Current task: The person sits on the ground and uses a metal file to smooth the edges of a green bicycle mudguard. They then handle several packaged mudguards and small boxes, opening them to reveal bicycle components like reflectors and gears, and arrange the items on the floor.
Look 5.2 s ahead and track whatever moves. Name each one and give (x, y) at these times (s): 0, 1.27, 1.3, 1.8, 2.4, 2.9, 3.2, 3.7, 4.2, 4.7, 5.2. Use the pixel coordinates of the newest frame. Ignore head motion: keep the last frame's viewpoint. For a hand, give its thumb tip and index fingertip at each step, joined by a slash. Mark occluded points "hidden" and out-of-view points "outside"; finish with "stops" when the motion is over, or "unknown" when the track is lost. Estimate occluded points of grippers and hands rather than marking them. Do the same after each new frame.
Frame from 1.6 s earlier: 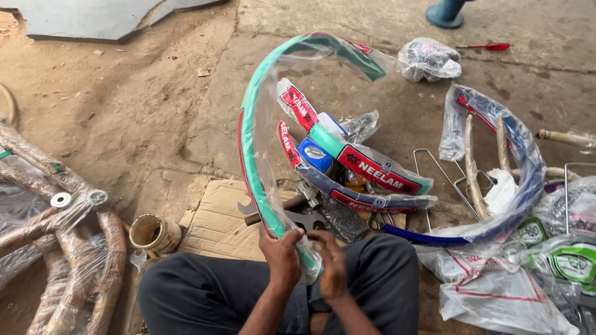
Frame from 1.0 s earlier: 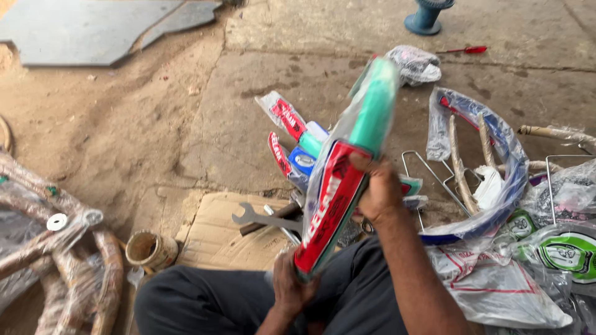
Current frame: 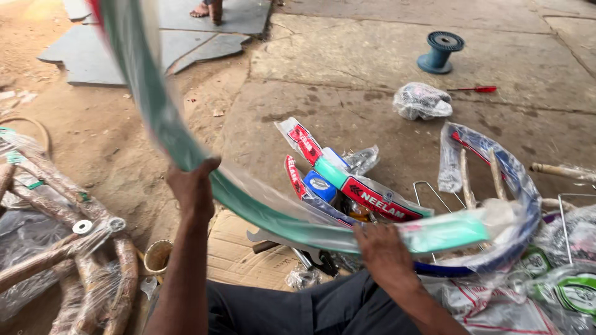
long green mudguard in plastic: (233, 200) (322, 260) (321, 262) (340, 289) (332, 292) (469, 246) outside outside outside outside outside
short blue mudguard in plastic: (319, 205) (319, 205) (319, 205) (319, 205) (319, 205) (319, 205) (319, 205) (319, 205) (319, 205) (341, 208) (287, 207)
left hand: (216, 156)/(196, 147) (147, 151)/(149, 146) (147, 151)/(149, 146) (150, 189)/(149, 199) (187, 182)/(180, 174) (417, 333)/(409, 294) outside outside outside/(472, 327) (265, 236)/(257, 232) (231, 212)/(246, 207)
right hand: (368, 244)/(357, 226) (432, 297)/(414, 268) (429, 296)/(413, 268) (421, 290)/(400, 267) (384, 295)/(372, 279) (476, 290)/(484, 253) outside outside (546, 311)/(587, 313) (350, 233)/(350, 223) (323, 238)/(319, 239)

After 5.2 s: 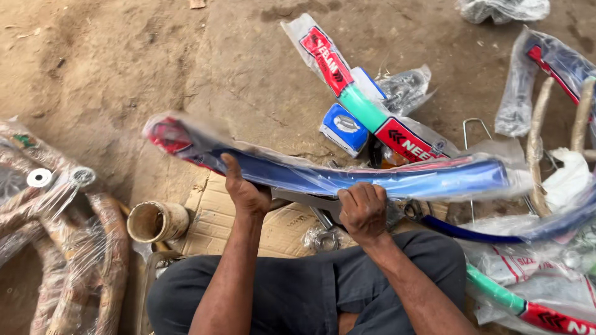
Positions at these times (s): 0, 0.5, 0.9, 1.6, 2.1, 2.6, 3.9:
short blue mudguard in plastic: (317, 179) (276, 177) (287, 181) (271, 180) (226, 135) (201, 182) (205, 175)
short green mudguard in plastic: (382, 126) (382, 126) (382, 126) (382, 126) (382, 126) (377, 126) (174, 153)
left hand: (230, 160)/(249, 149) (184, 170)/(203, 143) (199, 166)/(219, 140) (217, 151)/(198, 138) (257, 156)/(253, 149) (189, 163)/(196, 169) (278, 169)/(271, 174)
right hand: (350, 195)/(345, 197) (336, 206)/(334, 202) (360, 206)/(348, 177) (345, 216)/(333, 181) (286, 214)/(295, 174) (401, 161)/(420, 138) (232, 143)/(221, 142)

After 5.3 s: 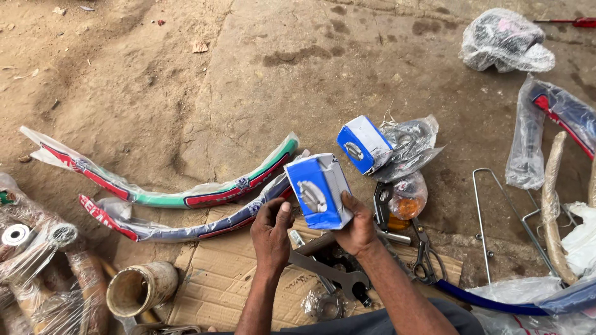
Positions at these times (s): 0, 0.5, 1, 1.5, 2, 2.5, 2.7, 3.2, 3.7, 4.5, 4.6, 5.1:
blue and white Neelam box: (319, 192) (278, 225) (283, 223) (289, 219) (298, 223) (302, 229) (316, 234) (327, 248) (343, 223) (330, 229) stops
blue and white Neelam box: (364, 144) (364, 144) (361, 145) (474, 195) (471, 225) stops
left hand: (288, 205)/(286, 198) (235, 216)/(271, 197) (239, 214)/(275, 196) (246, 211)/(283, 191) (267, 213)/(287, 193) (291, 218)/(288, 190) (314, 225)/(297, 192) (337, 255)/(314, 197) (334, 246)/(321, 205) (310, 223)/(303, 195) (322, 230)/(306, 196) (337, 246)/(309, 201)
right hand: (344, 194)/(321, 184) (342, 186)/(353, 168) (353, 156)/(375, 123) (468, 198)/(490, 192) (312, 269)/(329, 222) (334, 247)/(325, 236) (339, 243)/(340, 210) (343, 240)/(341, 210) (400, 223)/(370, 195) (342, 250)/(353, 204) (341, 249)/(355, 203) (341, 241)/(346, 206)

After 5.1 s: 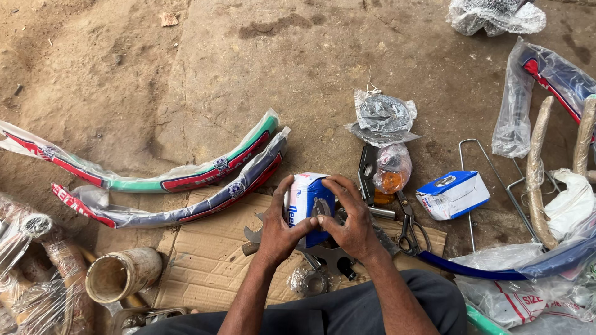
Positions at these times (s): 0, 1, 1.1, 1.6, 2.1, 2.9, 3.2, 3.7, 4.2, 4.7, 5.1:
blue and white Neelam box: (311, 208) (288, 216) (288, 215) (280, 196) (288, 196) (291, 190) (290, 191) (293, 193) (292, 200) (296, 200) (288, 206)
left hand: (317, 222)/(290, 178) (254, 181)/(291, 191) (249, 180)/(286, 188) (278, 191)/(242, 173) (292, 195)/(256, 177) (287, 212)/(267, 178) (285, 213)/(263, 177) (294, 214)/(269, 174) (283, 208)/(268, 174) (258, 198)/(269, 174) (282, 198)/(264, 177)
right hand: (322, 216)/(326, 181) (302, 228)/(317, 184) (308, 211)/(320, 184) (308, 210)/(312, 196) (307, 206)/(317, 195) (312, 201)/(318, 194) (297, 216)/(318, 187) (324, 193)/(323, 191) (318, 198)/(315, 203) (329, 196)/(323, 204) (316, 213)/(304, 206)

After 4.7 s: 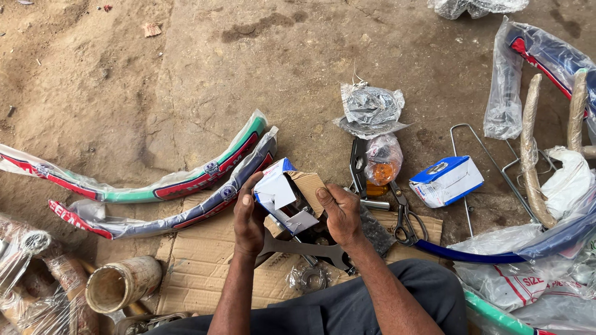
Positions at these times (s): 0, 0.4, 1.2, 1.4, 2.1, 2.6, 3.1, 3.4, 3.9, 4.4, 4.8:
blue and white Neelam box: (288, 197) (280, 204) (316, 200) (361, 195) (333, 233) (442, 281) outside outside outside outside hidden
blue and white Neelam box: (446, 181) (446, 181) (446, 181) (446, 181) (443, 175) (499, 247) outside outside outside outside hidden
left hand: (249, 199)/(260, 174) (274, 197)/(255, 178) (296, 212)/(295, 182) (326, 228)/(319, 194) (333, 236)/(324, 206) (428, 272)/(435, 241) outside outside outside outside (394, 238)/(399, 232)
right hand: (319, 191)/(316, 200) (306, 209)/(295, 203) (312, 204)/(345, 168) (369, 196)/(380, 164) (423, 166)/(478, 167) (516, 274)/(522, 234) outside outside outside outside (505, 252)/(479, 234)

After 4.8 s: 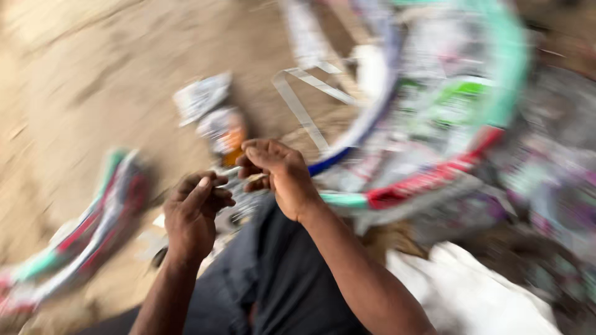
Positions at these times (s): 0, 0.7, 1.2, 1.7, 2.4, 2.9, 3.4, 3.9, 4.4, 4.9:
large flat steel wrench: hidden (213, 234) (200, 236) (159, 248) (164, 255) (155, 247) (156, 261) stops
hammer with wooden handle: hidden (203, 206) (180, 222) (135, 248) (131, 258) stops
dark part in bubble wrap: (229, 190) (229, 190) (209, 196) (221, 190) (188, 220) (237, 163) (180, 235) (174, 230) stops
left hand: (204, 184)/(212, 178) (200, 227)/(191, 219) (179, 233)/(173, 230) (144, 233)/(130, 235) (174, 234)/(169, 226) (144, 233)/(143, 231) (181, 217)/(180, 213) (186, 221)/(183, 217) (186, 222)/(184, 217) (192, 224)/(189, 218)
right hand: (256, 149)/(247, 147) (216, 209)/(212, 189) (226, 202)/(219, 188) (249, 202)/(241, 164) (205, 215)/(210, 203) (250, 149)/(251, 145) (201, 222)/(209, 211) (204, 212)/(208, 195) (224, 147)/(242, 107) (225, 143)/(248, 111)

